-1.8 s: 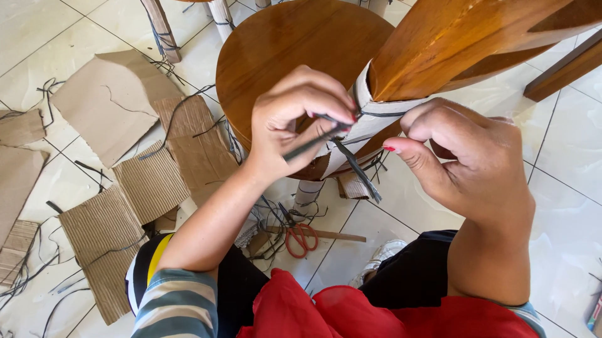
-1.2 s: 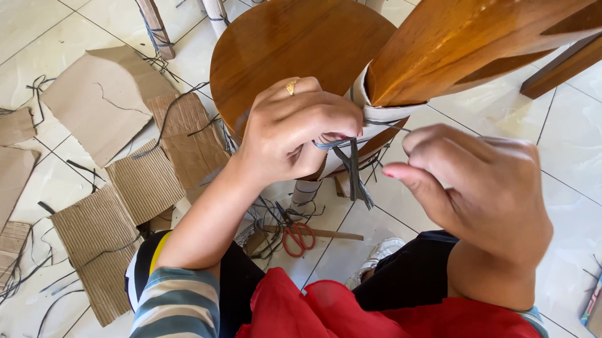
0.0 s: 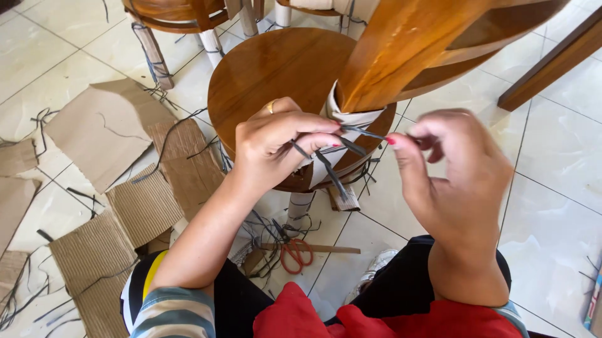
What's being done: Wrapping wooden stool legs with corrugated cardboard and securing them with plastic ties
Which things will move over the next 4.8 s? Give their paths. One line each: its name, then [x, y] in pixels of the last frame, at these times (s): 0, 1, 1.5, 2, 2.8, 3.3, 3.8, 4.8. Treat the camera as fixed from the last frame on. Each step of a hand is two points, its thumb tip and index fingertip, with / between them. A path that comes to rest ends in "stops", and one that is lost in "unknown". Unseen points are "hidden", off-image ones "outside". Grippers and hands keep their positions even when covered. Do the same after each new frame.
blue-gray plastic tie: [356, 131] [354, 146] [342, 141] [336, 124] [329, 128] [336, 134] [335, 131] [331, 129]
dark gray plastic tie: [301, 150] [322, 163] [323, 150] [320, 149] [293, 155] [292, 136] [288, 125] [287, 120]
left hand: [338, 144]/[335, 126] [336, 145]/[340, 139] [330, 137]/[339, 132] [337, 139]/[321, 97] [330, 134]/[299, 112] [333, 145]/[310, 84] [328, 147]/[299, 65] [311, 132]/[283, 78]
right hand: [393, 133]/[411, 140] [332, 166]/[340, 156] [342, 145]/[346, 142] [348, 133]/[346, 132] [340, 140]/[342, 134] [345, 142]/[349, 138] [342, 148]/[343, 139] [332, 170]/[336, 165]

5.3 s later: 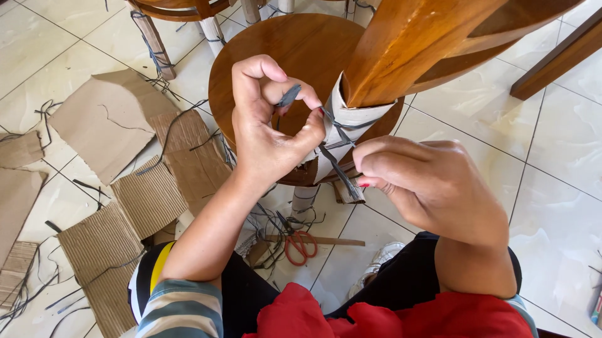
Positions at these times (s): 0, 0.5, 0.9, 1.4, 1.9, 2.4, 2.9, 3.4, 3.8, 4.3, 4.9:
blue-gray plastic tie: [337, 126] [344, 126] [354, 116] [366, 114] stops
dark gray plastic tie: [289, 96] [292, 95] [288, 110] [301, 112] [236, 163] [337, 167] [398, 109] [405, 223] [385, 210] [292, 165] [305, 164]
left hand: [313, 113]/[278, 78] [323, 118]/[314, 94] [325, 134]/[321, 114] [320, 120]/[315, 109] [233, 181]/[262, 189] [162, 124]/[204, 169] [338, 131]/[324, 98] [338, 117]/[334, 100] [323, 114]/[340, 105] [307, 132]/[319, 116] [298, 148]/[308, 136]
right hand: [371, 174]/[377, 178] [372, 170]/[383, 167] [369, 180]/[381, 177] [355, 188]/[373, 185] [302, 214]/[304, 172] [377, 176]/[368, 170] [498, 101]/[502, 107] [409, 104]/[408, 107] [364, 128]/[361, 126] [353, 126]/[352, 130] [347, 143]/[353, 148]

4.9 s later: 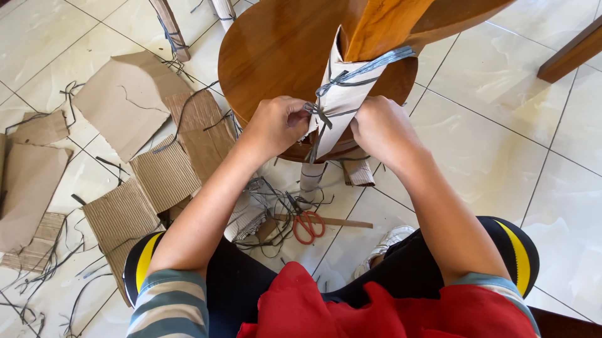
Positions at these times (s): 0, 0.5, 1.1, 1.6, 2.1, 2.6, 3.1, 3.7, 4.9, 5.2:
dark gray plastic tie: [310, 141] [316, 139] [304, 161] [296, 173] [320, 170] [327, 163] [299, 114] [295, 125] [296, 125] [321, 159]
left hand: [303, 125]/[314, 113] [309, 139]/[317, 122] [317, 142]/[317, 130] [316, 151]/[314, 135] [317, 147]/[316, 137] [325, 137]/[304, 140] [308, 135]/[319, 121] [313, 150]/[323, 125] [310, 147]/[320, 123] [309, 144]/[319, 122]
right hand: [354, 120]/[360, 125] [368, 128]/[370, 136] [343, 138]/[360, 134] [329, 158]/[344, 144] [312, 161]/[327, 134] [306, 151]/[333, 130] [304, 139]/[333, 128] [309, 144]/[334, 128] [308, 145]/[334, 128] [305, 134]/[341, 138]

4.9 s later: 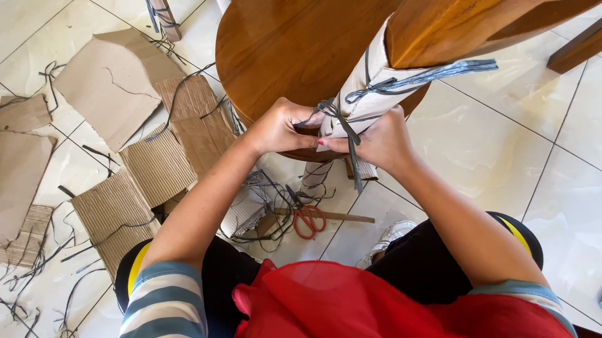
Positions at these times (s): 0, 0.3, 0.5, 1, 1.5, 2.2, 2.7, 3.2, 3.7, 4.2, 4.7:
dark gray plastic tie: [305, 122] [331, 158] [326, 154] [306, 119] [329, 155] [309, 152] [328, 162] [340, 150] [354, 141] [364, 151] [347, 162]
left hand: [318, 144]/[330, 120] [318, 141]/[329, 118] [316, 140]/[329, 121] [335, 130]/[313, 137] [325, 128]/[305, 132] [321, 157]/[326, 161] [349, 159]/[344, 160] [339, 163]/[363, 159] [343, 162]/[351, 166] [346, 156]/[359, 155] [346, 145]/[370, 138]
right hand: [319, 145]/[348, 127] [315, 133]/[354, 137] [314, 130]/[353, 138] [318, 127]/[348, 135] [317, 130]/[347, 129] [316, 139]/[343, 127] [334, 160]/[356, 145] [345, 176]/[353, 183] [365, 152]/[362, 167] [378, 153]/[372, 154] [374, 153]/[351, 153]

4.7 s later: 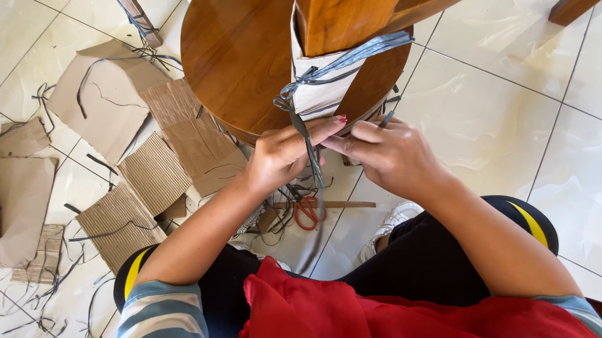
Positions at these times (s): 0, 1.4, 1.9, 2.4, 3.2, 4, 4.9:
dark gray plastic tie: [325, 150] [326, 153] [320, 164] [306, 171] [348, 137] [340, 133] [351, 129]
left hand: [321, 133]/[341, 123] [329, 207]/[326, 216] [292, 203]/[293, 212] [277, 166]/[285, 171] [315, 149]/[335, 140] [311, 151]/[314, 143] [325, 142]/[336, 140]
right hand: [352, 138]/[329, 141] [350, 141]/[337, 143] [351, 99]/[353, 104] [361, 98]/[357, 106] [361, 95]/[346, 90] [396, 124]/[364, 128] [396, 120]/[368, 123]

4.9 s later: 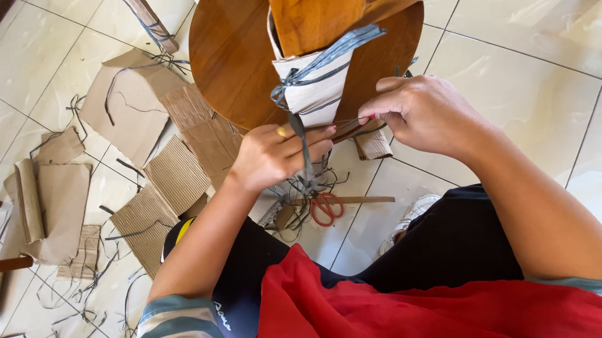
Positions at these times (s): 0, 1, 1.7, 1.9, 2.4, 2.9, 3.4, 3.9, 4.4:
dark gray plastic tie: [346, 126] [326, 128] [324, 125] [323, 122] [318, 127] [319, 134] [322, 137] [327, 142] [328, 137]
left hand: [319, 143]/[329, 139] [327, 133]/[323, 136] [318, 138]/[313, 144] [319, 137]/[311, 147] [309, 145]/[314, 132] [321, 135]/[321, 127] [319, 146]/[311, 133] [309, 162]/[302, 149] [317, 144]/[318, 137]
right hand: [395, 111]/[365, 117] [336, 132]/[328, 124] [340, 138]/[333, 139] [335, 143]/[335, 133] [322, 136]/[324, 132] [322, 142]/[320, 131] [328, 140]/[328, 137] [343, 130]/[339, 131] [345, 139]/[336, 132]

